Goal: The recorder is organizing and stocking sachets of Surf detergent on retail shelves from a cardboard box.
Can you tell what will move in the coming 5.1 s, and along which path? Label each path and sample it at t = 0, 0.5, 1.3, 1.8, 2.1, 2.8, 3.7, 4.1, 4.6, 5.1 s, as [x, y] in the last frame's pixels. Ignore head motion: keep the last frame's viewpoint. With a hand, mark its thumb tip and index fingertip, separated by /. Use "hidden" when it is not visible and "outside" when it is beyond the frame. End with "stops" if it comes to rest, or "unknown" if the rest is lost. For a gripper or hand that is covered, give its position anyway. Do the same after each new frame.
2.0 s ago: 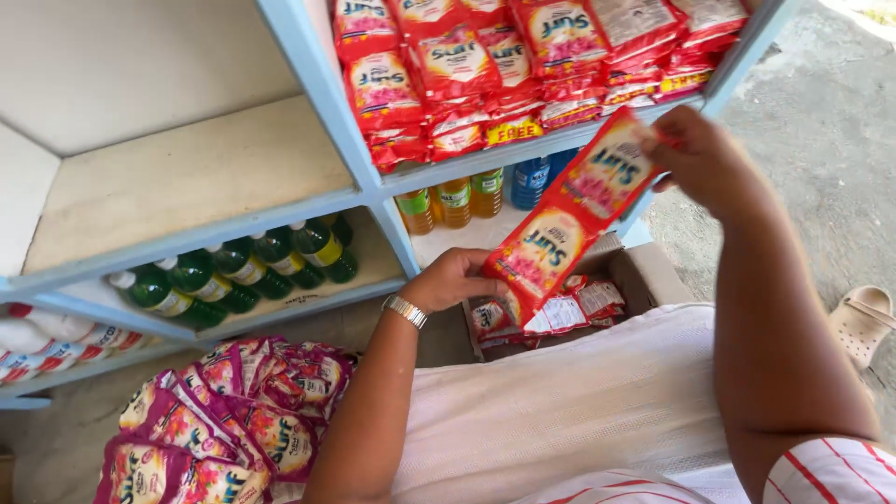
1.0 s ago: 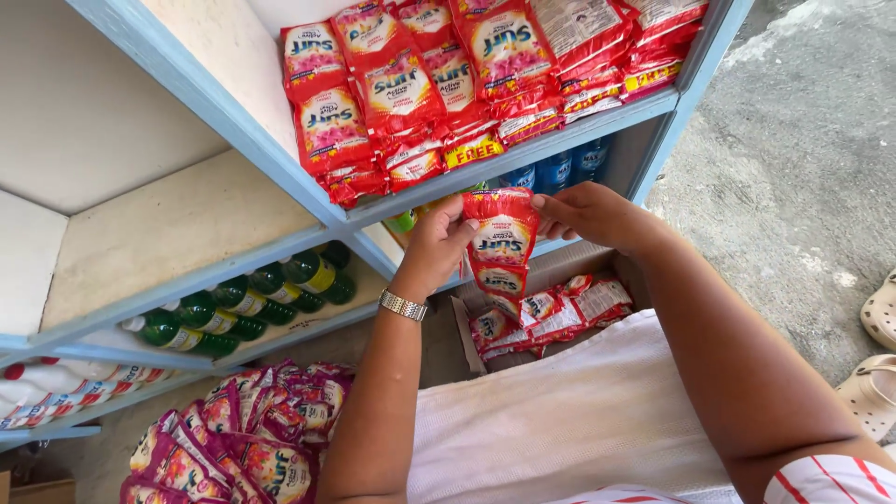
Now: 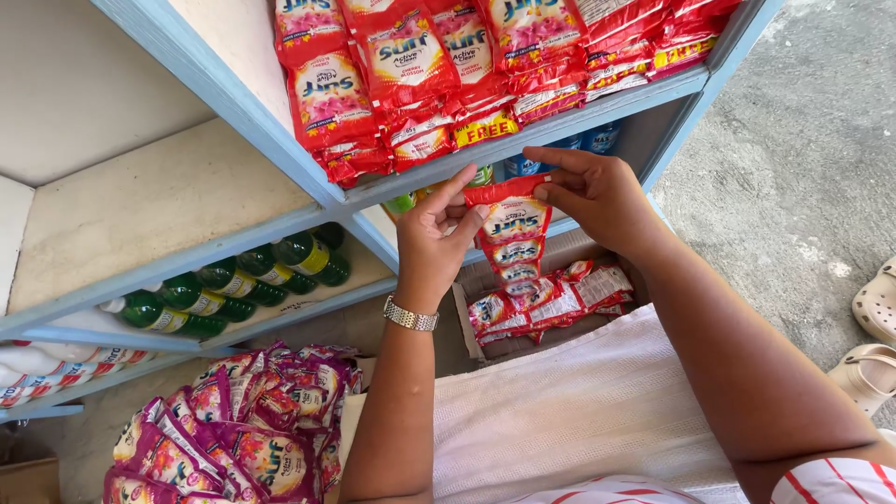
red Surf sachet strip: [514, 235] [514, 235] [520, 243] [533, 238] [559, 214] [530, 188] [628, 170] [669, 164] [661, 165] [549, 170]
left hand: [485, 209]/[472, 168] [486, 207]/[478, 177] [500, 203]/[498, 195] [546, 243]/[529, 203] [549, 238]/[548, 224] [519, 205]/[522, 189] [548, 284]/[549, 273] [522, 283]/[527, 274] [467, 245]/[482, 203] [472, 227]/[495, 170]
right hand: [540, 191]/[525, 157] [541, 189]/[531, 162] [540, 199]/[541, 183] [545, 194]/[539, 187] [563, 166]/[576, 142] [534, 222]/[524, 193] [684, 92]/[721, 52] [776, 61]/[825, 37] [770, 62]/[823, 33] [553, 178]/[570, 139]

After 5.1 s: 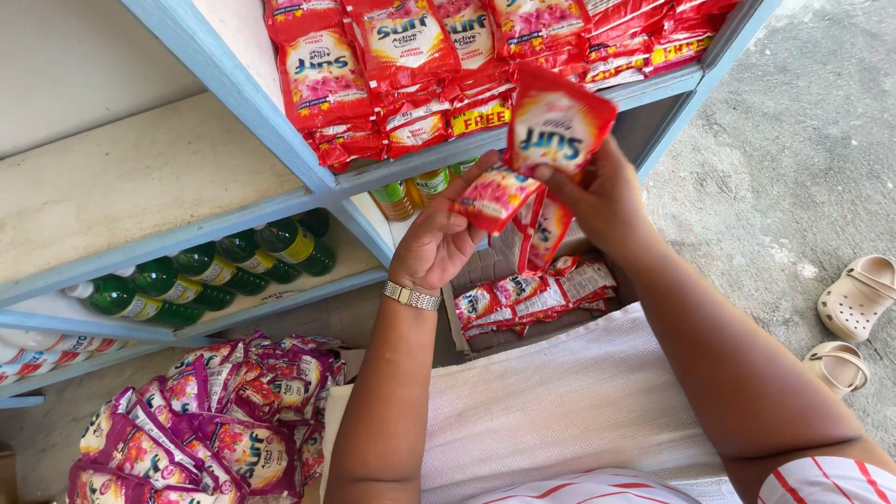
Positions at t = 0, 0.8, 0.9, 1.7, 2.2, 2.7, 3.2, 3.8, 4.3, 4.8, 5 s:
red Surf sachet strip: [543, 161] [492, 215] [482, 225] [468, 218] [460, 200] [548, 251] [530, 225] [483, 233] [477, 220] [496, 235] [493, 233]
left hand: [464, 216]/[488, 159] [492, 186]/[470, 167] [476, 180]/[447, 164] [457, 175]/[416, 144] [459, 188]/[459, 171] [542, 285]/[561, 261] [480, 221]/[489, 196] [476, 205]/[475, 174] [482, 204]/[472, 174] [484, 200]/[487, 176] [464, 191]/[474, 176]
right hand: [547, 170]/[565, 132] [506, 231]/[497, 202] [494, 245]/[482, 215] [481, 224]/[474, 206] [523, 190]/[505, 196] [527, 174]/[493, 207] [553, 174]/[545, 171] [488, 228]/[487, 186] [509, 207]/[516, 179] stops

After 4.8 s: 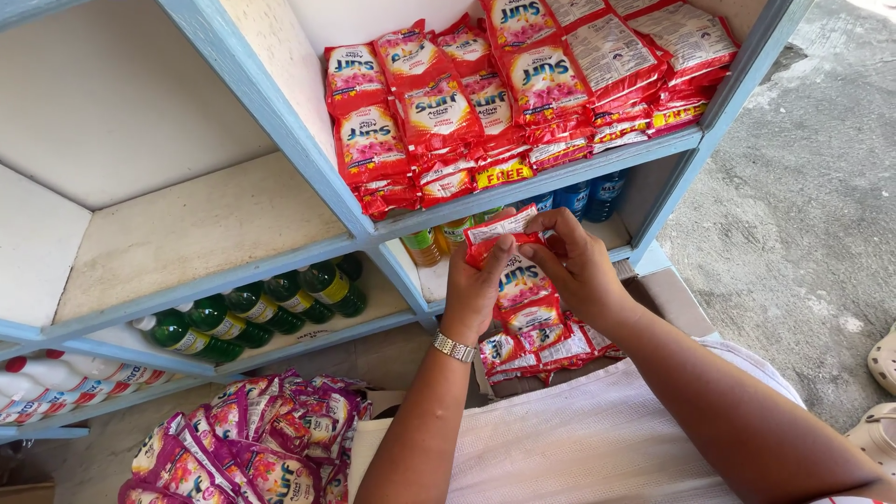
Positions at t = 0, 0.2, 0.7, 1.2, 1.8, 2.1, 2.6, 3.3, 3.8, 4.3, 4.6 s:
red Surf sachet strip: [518, 273] [513, 271] [521, 271] [481, 288] [484, 287] [496, 300] [446, 277] [387, 71] [386, 83] [394, 84] [387, 82]
left hand: [507, 241]/[509, 220] [488, 233]/[497, 220] [523, 250]/[521, 231] [414, 226]/[434, 216] [418, 219]/[444, 208] [435, 218]/[458, 210] [409, 209]/[461, 192] [412, 207]/[452, 187] [419, 205]/[459, 188] [426, 206]/[463, 190] [430, 205]/[466, 191]
right hand: [526, 251]/[537, 233] [524, 251]/[535, 229] [536, 235]/[552, 210] [509, 310]/[492, 274] [514, 325]/[497, 230] [511, 321]/[481, 247] [527, 227]/[488, 151] [390, 80]/[396, 19] [372, 65]/outside [368, 84]/[371, 37] [366, 43]/[368, 8]

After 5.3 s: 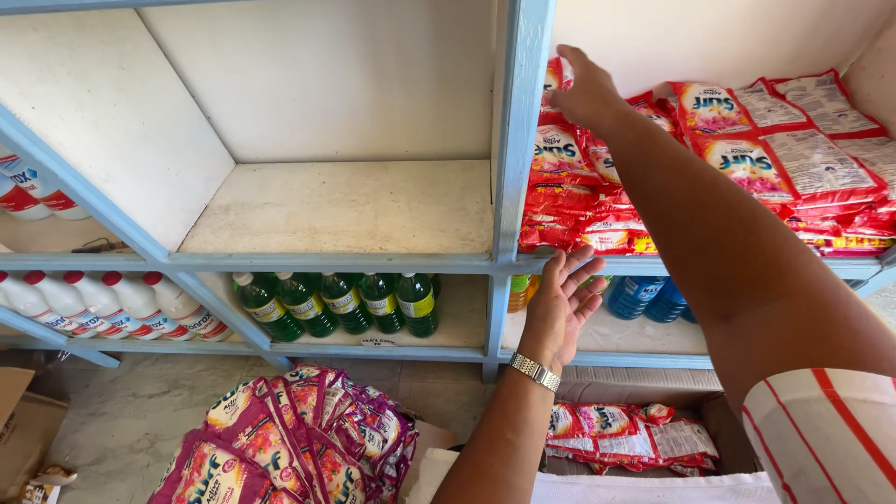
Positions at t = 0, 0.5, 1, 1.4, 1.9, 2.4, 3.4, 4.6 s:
left hand: [558, 253]/[589, 252] [560, 255]/[590, 256] [565, 259]/[595, 259] [565, 260]/[595, 261] [565, 256]/[590, 257] [566, 259]/[592, 261] [597, 321]/[599, 326] [588, 422]/[580, 407]
right hand: [546, 97]/[563, 50] [561, 92]/[574, 82] [555, 110]/[583, 117] [557, 115]/[571, 99] [572, 189]/[569, 168] [552, 138]/[555, 136] [621, 281]/[604, 257] [668, 435]/[652, 410]

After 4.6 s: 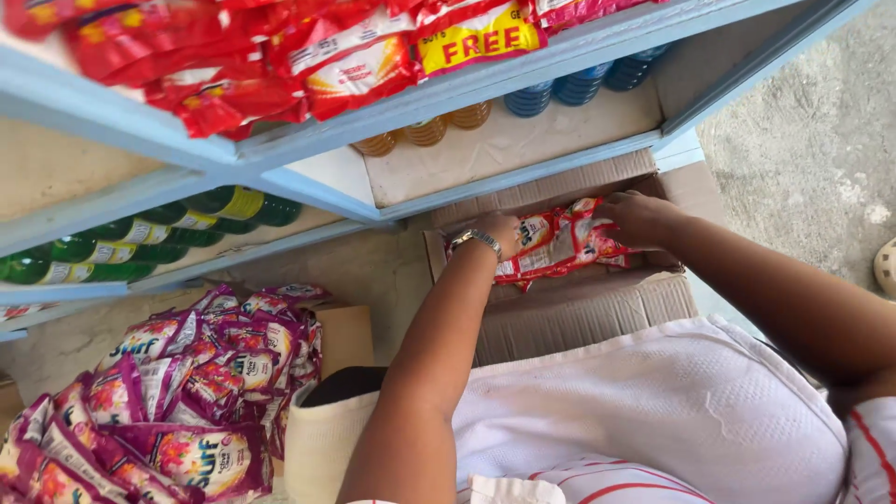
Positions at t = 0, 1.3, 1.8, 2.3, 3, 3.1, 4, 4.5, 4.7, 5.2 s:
red Surf sachet strip: [557, 238] [558, 104] [590, 173] [488, 184] [414, 148] [391, 137] [458, 170] [468, 172] [477, 155] [480, 163]
left hand: [521, 247]/[515, 232] [492, 230]/[502, 199] [487, 266]/[510, 240] [412, 203]/[432, 180] [283, 85]/[317, 24] [215, 55]/outside [429, 115]/[434, 69] [432, 107]/[430, 84] [426, 102]/[427, 84] [440, 106]/[423, 104]

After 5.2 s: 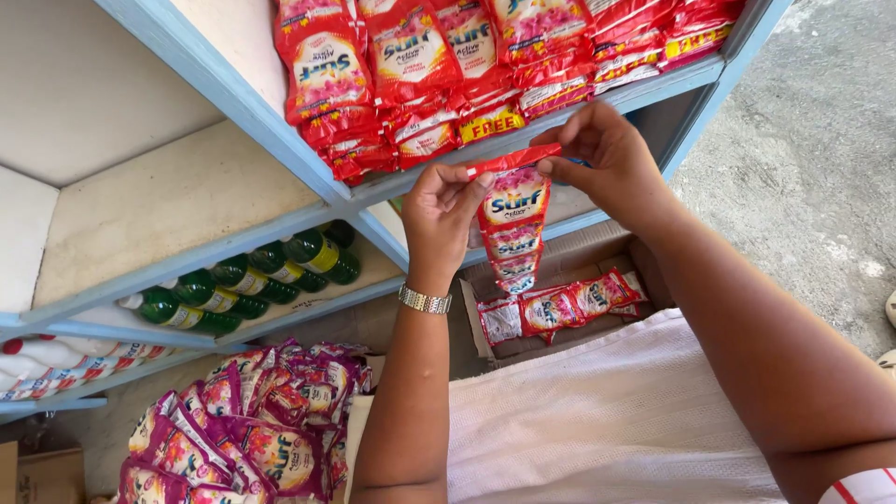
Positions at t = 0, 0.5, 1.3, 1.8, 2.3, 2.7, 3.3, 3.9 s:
red Surf sachet strip: [514, 218] [519, 234] [538, 218] [558, 216] [577, 204] [577, 200] [595, 210] [595, 216]
left hand: [483, 182]/[469, 182] [505, 188]/[490, 183] [530, 276]/[520, 234] [518, 289]/[514, 259] [513, 271]/[517, 268] [497, 275]/[485, 251] [542, 264]/[558, 270] [537, 291]/[539, 286]
right hand: [543, 165]/[550, 141] [523, 188]/[519, 175] [553, 153]/[558, 153] [569, 139]/[579, 141] [611, 122]/[631, 128] [639, 96]/[650, 101] [654, 75]/[668, 86] [651, 84]/[667, 98]

